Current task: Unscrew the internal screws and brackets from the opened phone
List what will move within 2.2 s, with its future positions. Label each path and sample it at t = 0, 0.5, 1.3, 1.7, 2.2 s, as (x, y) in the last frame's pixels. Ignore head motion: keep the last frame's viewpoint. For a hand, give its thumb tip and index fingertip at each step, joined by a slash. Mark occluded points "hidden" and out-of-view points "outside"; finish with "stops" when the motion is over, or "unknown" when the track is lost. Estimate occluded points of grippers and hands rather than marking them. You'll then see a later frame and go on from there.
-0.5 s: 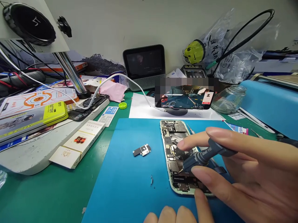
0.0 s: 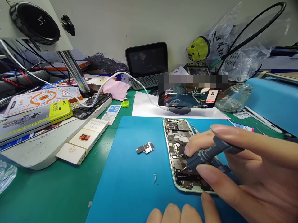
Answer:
dark gray precision screwdriver: (210, 154) (219, 150) (234, 163) hidden hidden
right hand: (174, 186)/(190, 125) (198, 153)/(233, 118) (205, 163)/(246, 134) (209, 176)/(206, 191) (198, 179)/(188, 185)

